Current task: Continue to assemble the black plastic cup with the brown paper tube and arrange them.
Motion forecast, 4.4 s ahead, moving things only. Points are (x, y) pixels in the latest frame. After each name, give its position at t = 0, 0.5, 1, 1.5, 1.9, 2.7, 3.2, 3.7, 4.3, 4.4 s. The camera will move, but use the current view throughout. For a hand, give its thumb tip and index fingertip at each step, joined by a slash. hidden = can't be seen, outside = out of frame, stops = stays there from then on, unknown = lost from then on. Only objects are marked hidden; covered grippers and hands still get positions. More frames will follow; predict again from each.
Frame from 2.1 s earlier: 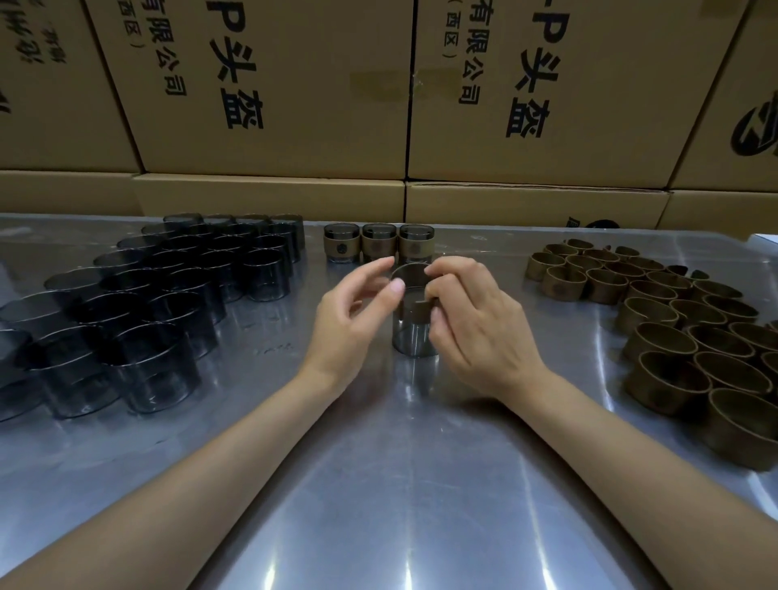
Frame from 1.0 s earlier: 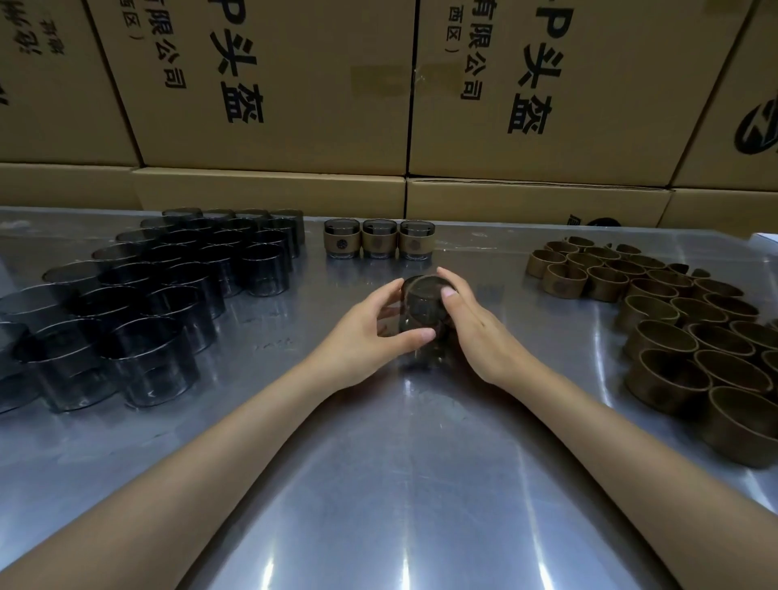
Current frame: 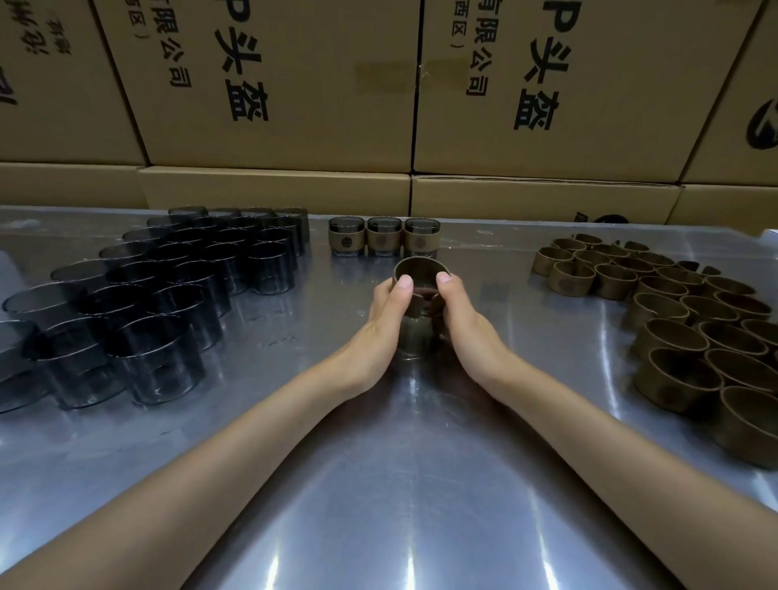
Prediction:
black translucent plastic cup: (418, 326) (415, 319) (409, 318) (411, 318) (411, 321) (442, 297) (442, 329) (430, 347) (425, 325) (418, 315)
brown paper tube sleeve: (421, 286) (421, 283) (415, 284) (416, 285) (413, 312) (442, 307) (439, 307) (430, 329) (425, 332) (418, 323)
left hand: (410, 269)/(423, 279) (408, 277)/(416, 283) (405, 272)/(429, 282) (399, 274)/(426, 272) (389, 276)/(380, 268) (420, 290)/(446, 297) (399, 261)/(425, 310) (394, 268)/(399, 323) (401, 284)/(412, 309) (390, 285)/(403, 300)
right hand: (436, 273)/(410, 274) (429, 286)/(417, 269) (430, 278)/(428, 257) (436, 278)/(437, 258) (438, 284)/(433, 265) (480, 275)/(423, 283) (465, 253)/(428, 298) (463, 239)/(449, 321) (421, 293)/(440, 318) (410, 318)/(428, 318)

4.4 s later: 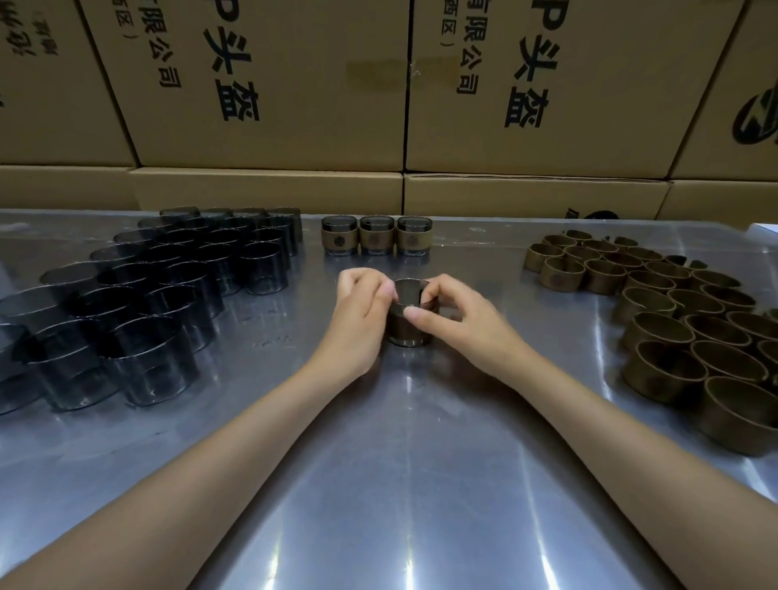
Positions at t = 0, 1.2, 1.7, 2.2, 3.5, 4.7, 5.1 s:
black translucent plastic cup: (410, 313) (451, 236) stops
brown paper tube sleeve: (410, 320) (451, 240) stops
black translucent plastic cup: (150, 359) (150, 359) (150, 359) (150, 359) (378, 321) (391, 314) (406, 300)
left hand: (383, 283)/(395, 298) (333, 257)/(311, 236) (336, 255)/(320, 234) (337, 261)/(329, 249) (405, 337)/(350, 267) (384, 272)/(392, 285) (417, 311)/(412, 283)
right hand: (403, 315)/(420, 315) (456, 250)/(480, 237) (461, 248)/(474, 241) (467, 258)/(484, 235) (420, 332)/(417, 311) (367, 354)/(380, 287) (382, 337)/(390, 294)

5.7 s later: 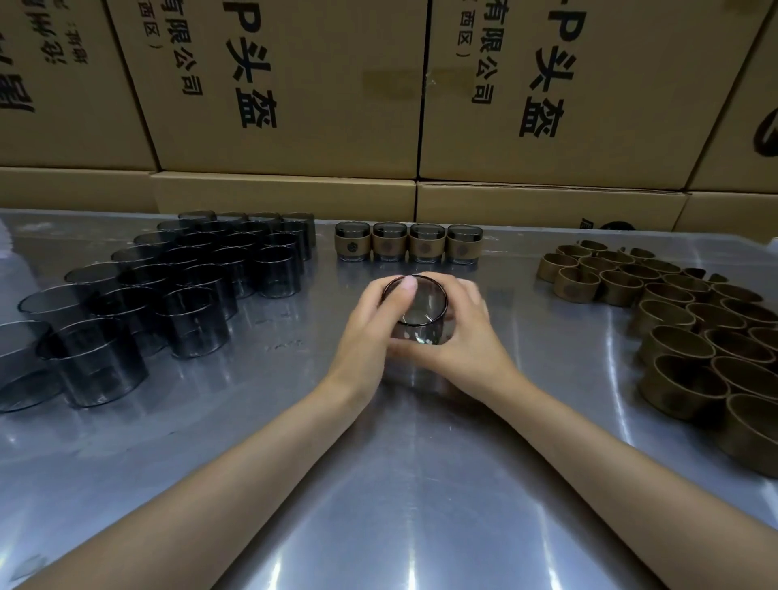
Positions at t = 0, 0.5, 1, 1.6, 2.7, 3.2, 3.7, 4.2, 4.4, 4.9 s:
black translucent plastic cup: (417, 310) (430, 309) (437, 316) (467, 298) (428, 279) (419, 303) (420, 297) (414, 305) (417, 300) (416, 314)
left hand: (422, 281)/(422, 282) (466, 322)/(439, 268) (427, 270)/(445, 277) (490, 343)/(454, 275) (437, 295)/(419, 266) (426, 295)/(418, 284) (406, 281)/(405, 280) (416, 313)/(399, 265) (418, 290)/(400, 272) (414, 321)/(396, 263)
right hand: (383, 341)/(406, 280) (446, 271)/(416, 317) (454, 265)/(423, 329) (475, 256)/(435, 311) (452, 261)/(408, 288) (418, 310)/(424, 260) (434, 317)/(426, 270) (425, 287)/(410, 290) (430, 318)/(424, 269) (403, 345)/(416, 285)

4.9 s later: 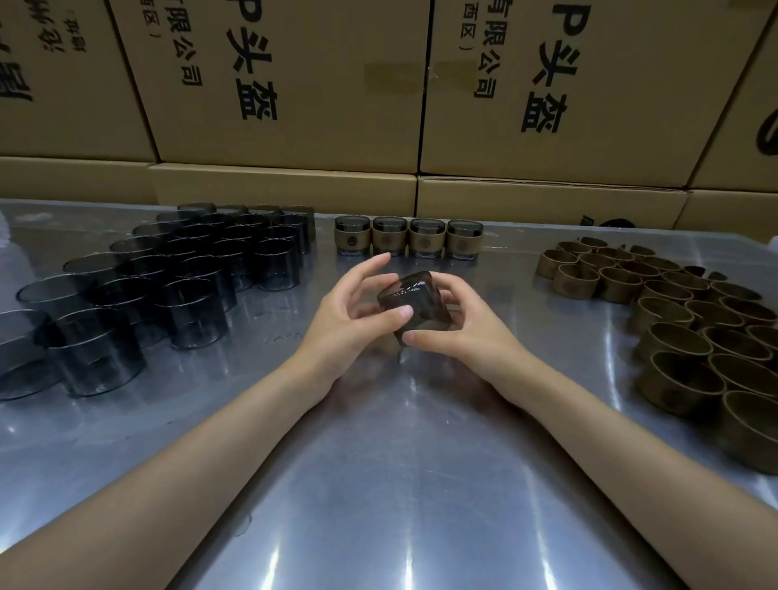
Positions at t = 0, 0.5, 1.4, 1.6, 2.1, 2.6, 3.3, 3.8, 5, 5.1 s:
black translucent plastic cup: (415, 308) (423, 318) (423, 324) (423, 324) (423, 324) (423, 324) (423, 329) (420, 323) (432, 317) (442, 310)
brown paper tube sleeve: (661, 317) (661, 317) (562, 314) (492, 281) (439, 267) (417, 272) (431, 289) (430, 287) (436, 316) (447, 310)
left hand: (413, 314)/(396, 256) (427, 328)/(404, 262) (402, 298)/(407, 267) (401, 294)/(406, 266) (416, 281)/(427, 285) (396, 271)/(423, 284) (407, 275)/(442, 277) (414, 284)/(437, 292) (411, 301)/(413, 289) (422, 296)/(435, 308)
right hand: (401, 339)/(415, 279) (400, 334)/(429, 278) (555, 311)/(549, 298) (479, 287)/(477, 258) (426, 290)/(420, 272) (410, 309)/(424, 251) (443, 284)/(422, 279) (434, 290)/(410, 296) (443, 328)/(416, 307) (454, 321)/(427, 306)

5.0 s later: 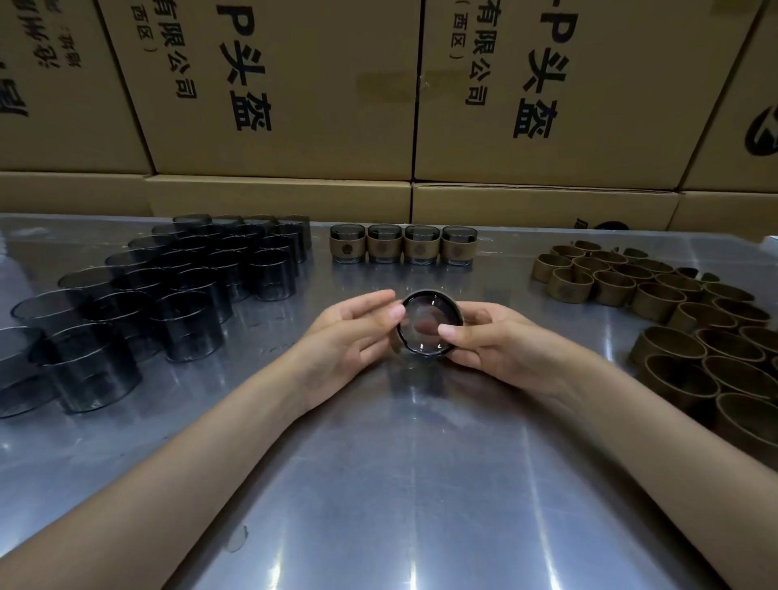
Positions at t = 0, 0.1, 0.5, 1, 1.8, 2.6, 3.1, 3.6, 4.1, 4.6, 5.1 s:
black translucent plastic cup: (427, 325) (436, 318) (438, 326) (435, 352) (429, 363) (500, 257) (495, 243) (492, 244) (498, 246) stops
brown paper tube sleeve: (427, 327) (437, 322) (438, 332) (435, 330) (429, 347) (498, 261) (494, 247) (491, 247) (498, 252) stops
black translucent plastic cup: (188, 325) (188, 325) (188, 325) (188, 325) (188, 325) (188, 325) (188, 325) (188, 325) (188, 325) (188, 325) (236, 316)
left hand: (405, 310)/(408, 297) (415, 305)/(430, 316) (416, 308)/(440, 331) (394, 265)/(412, 330) (388, 283)/(416, 346) (357, 269)/(347, 246) (352, 256)/(326, 222) (354, 258)/(330, 225) (342, 274)/(335, 250) (307, 363)/(310, 329) (280, 334)/(263, 292)
right hand: (438, 336)/(411, 316) (448, 329)/(421, 315) (478, 330)/(420, 324) (452, 254)/(428, 323) (451, 248)/(442, 329) (494, 257)/(510, 251) (493, 255)/(524, 243) (491, 254)/(521, 238) (512, 274)/(529, 254) (484, 339)/(480, 327) (481, 335)/(478, 326)

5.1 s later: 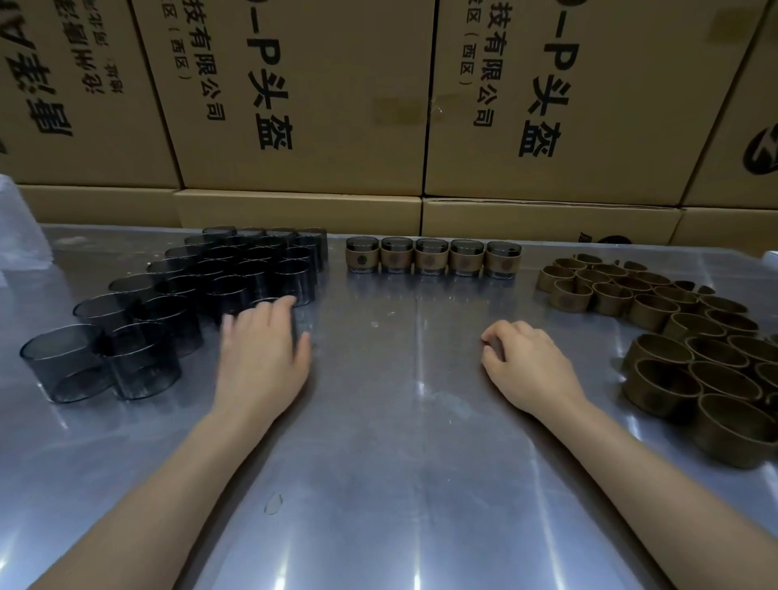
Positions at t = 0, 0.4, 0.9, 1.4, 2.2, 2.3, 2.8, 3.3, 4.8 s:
black translucent plastic cup: (265, 319) (426, 348) (425, 328) (414, 341) (416, 345) (415, 345) (453, 318) (441, 335) (431, 315)
left hand: (304, 335)/(289, 297) (423, 382)/(449, 331) (453, 348)/(425, 307) (404, 300)/(406, 324) (434, 321)/(405, 324) (427, 311)/(411, 323) (466, 343)/(445, 284) (439, 293)/(432, 318) (404, 285)/(426, 289)
right hand: (486, 339)/(482, 331) (403, 374)/(414, 328) (411, 363)/(426, 316) (392, 386)/(417, 326) (391, 386)/(415, 333) (388, 384)/(411, 328) (459, 289)/(422, 318) (458, 289)/(444, 353) (431, 309)/(436, 284)

